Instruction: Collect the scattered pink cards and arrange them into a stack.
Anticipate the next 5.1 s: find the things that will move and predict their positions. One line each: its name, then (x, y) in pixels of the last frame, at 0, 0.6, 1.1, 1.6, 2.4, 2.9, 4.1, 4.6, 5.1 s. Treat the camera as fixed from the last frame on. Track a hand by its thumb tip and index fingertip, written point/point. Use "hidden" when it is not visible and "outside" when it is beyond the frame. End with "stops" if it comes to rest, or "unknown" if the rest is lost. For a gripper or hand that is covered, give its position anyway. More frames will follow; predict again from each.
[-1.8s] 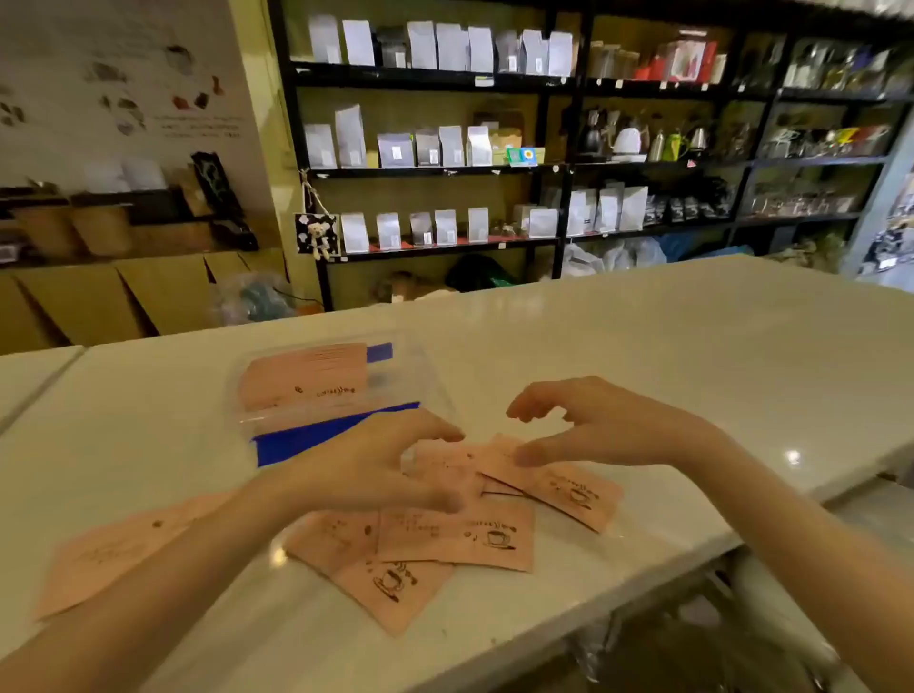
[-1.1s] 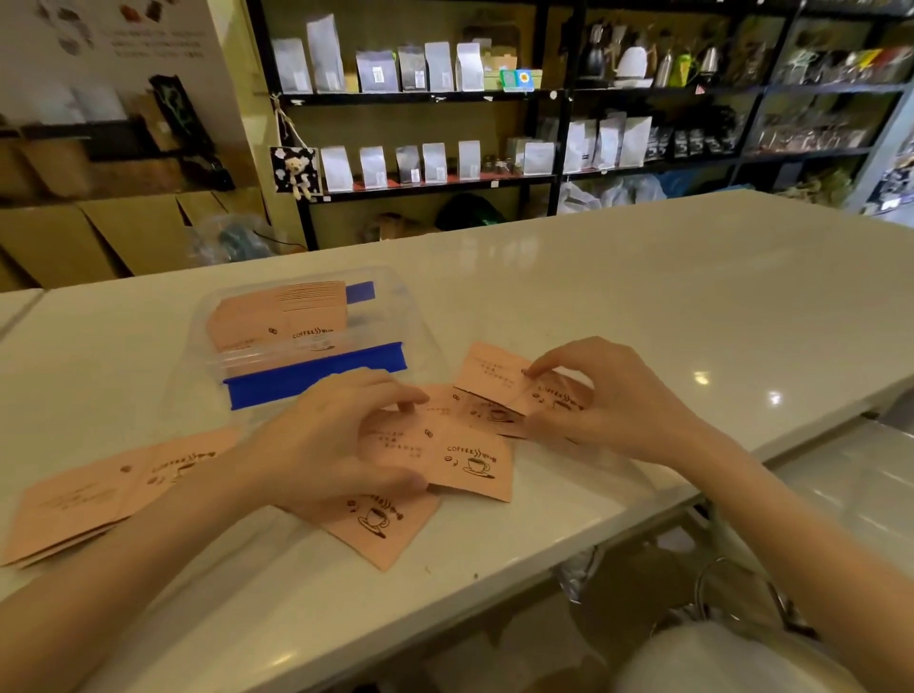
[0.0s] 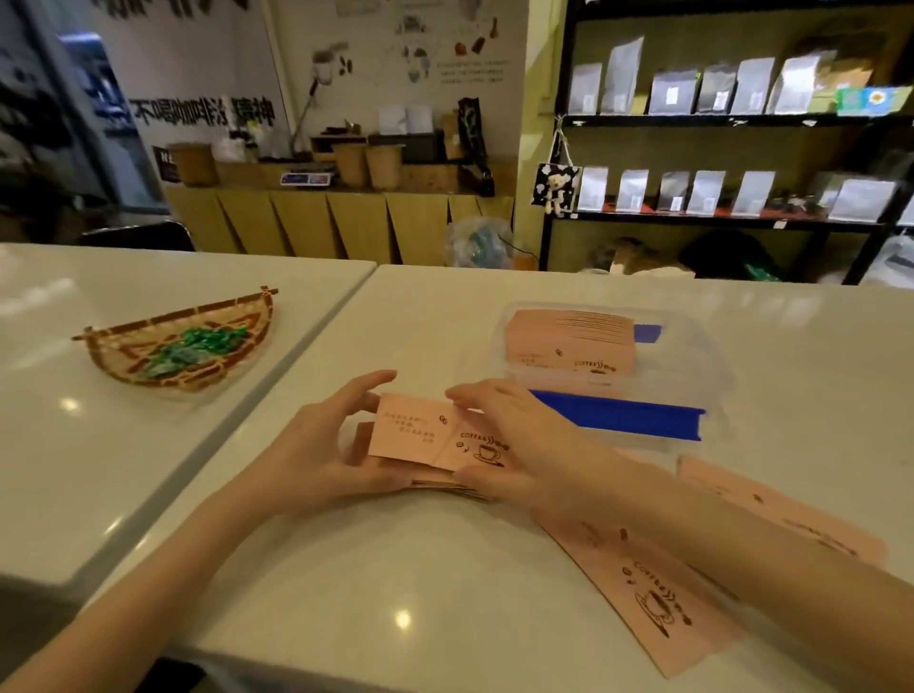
pink coffee card: (634, 583) (634, 583) (628, 568) (643, 553) (426, 453) hidden hidden hidden hidden
pink coffee card: (692, 527) (692, 527) (684, 515) (716, 491) (449, 408) (426, 451) hidden hidden hidden
pink coffee card: (778, 512) (778, 512) (778, 512) (778, 512) (778, 512) (778, 512) (777, 524) (807, 541) (799, 431)
left hand: (420, 485)/(407, 367) (577, 570)/(607, 438) (586, 583)/(635, 476) (606, 563)/(630, 478) (413, 468)/(421, 392) (398, 502)/(388, 372) (777, 558)/(750, 450) (785, 566)/(767, 483) (748, 455)/(738, 349)
right hand: (449, 472)/(434, 385) (600, 474)/(588, 374) (718, 591)/(710, 476) (767, 557)/(745, 452) (485, 457)/(484, 367) (457, 490)/(449, 415) (823, 580)/(823, 494) (868, 606)/(858, 521) (867, 495)/(859, 395)

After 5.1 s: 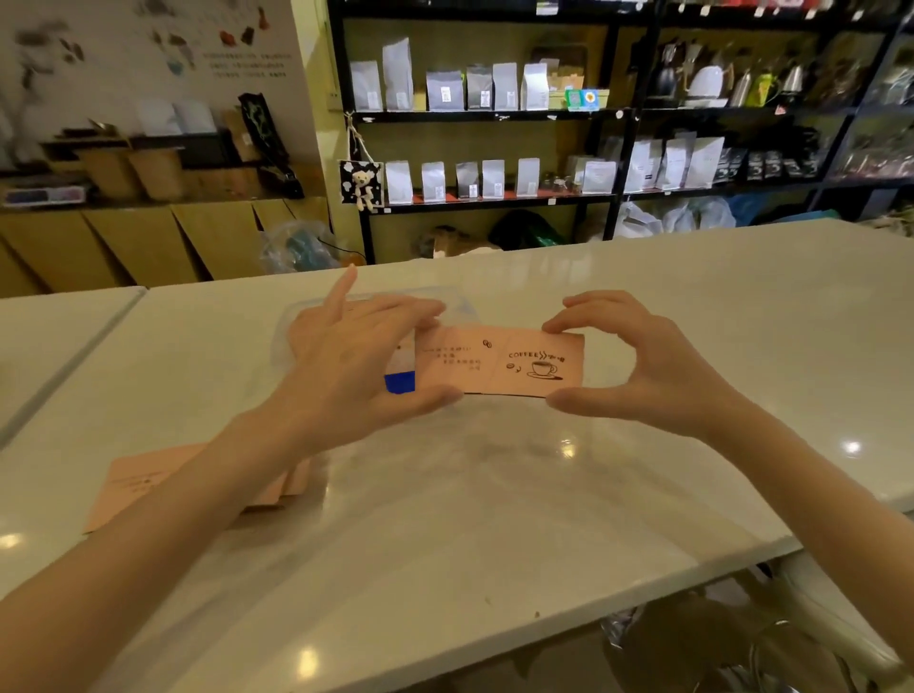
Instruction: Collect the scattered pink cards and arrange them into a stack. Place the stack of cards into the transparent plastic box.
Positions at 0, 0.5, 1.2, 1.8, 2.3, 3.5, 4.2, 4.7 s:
stack of pink cards: (186, 481) (186, 481) (186, 481) (196, 493) (242, 482) (355, 442) (350, 440) (344, 441)
pink coffee card: (500, 361) (256, 381) (178, 480) hidden hidden hidden hidden hidden
left hand: (465, 390)/(455, 306) (200, 433)/(162, 315) (81, 480)/(138, 429) (166, 497)/(205, 449) (216, 513)/(235, 441) (339, 475)/(309, 389) (305, 463)/(292, 385) (300, 461)/(297, 407)
right hand: (545, 396)/(535, 324) (301, 410)/(289, 335) (219, 446)/(219, 423) (219, 479)/(216, 429) (269, 499)/(266, 437) (392, 467)/(385, 390) (389, 448)/(389, 374) (393, 437)/(374, 381)

